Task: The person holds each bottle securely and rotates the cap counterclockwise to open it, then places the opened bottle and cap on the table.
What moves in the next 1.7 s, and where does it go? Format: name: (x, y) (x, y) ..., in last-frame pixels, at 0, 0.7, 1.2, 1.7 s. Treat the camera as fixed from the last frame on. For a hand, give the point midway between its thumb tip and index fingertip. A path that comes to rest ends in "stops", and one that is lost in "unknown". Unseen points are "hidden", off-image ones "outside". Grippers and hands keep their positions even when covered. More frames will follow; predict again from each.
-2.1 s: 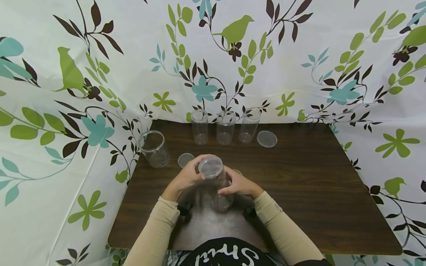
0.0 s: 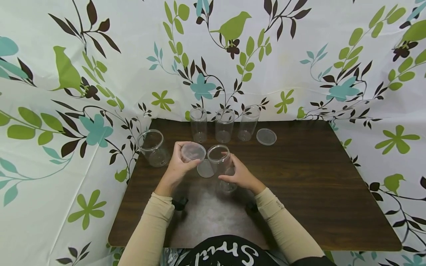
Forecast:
clear plastic jar: (222, 165) (239, 147) (239, 147) hidden
round translucent lid: (193, 151) (185, 143) (185, 138) hidden
left hand: (193, 153) (187, 142) (183, 138) unknown
right hand: (218, 166) (238, 145) (238, 145) unknown

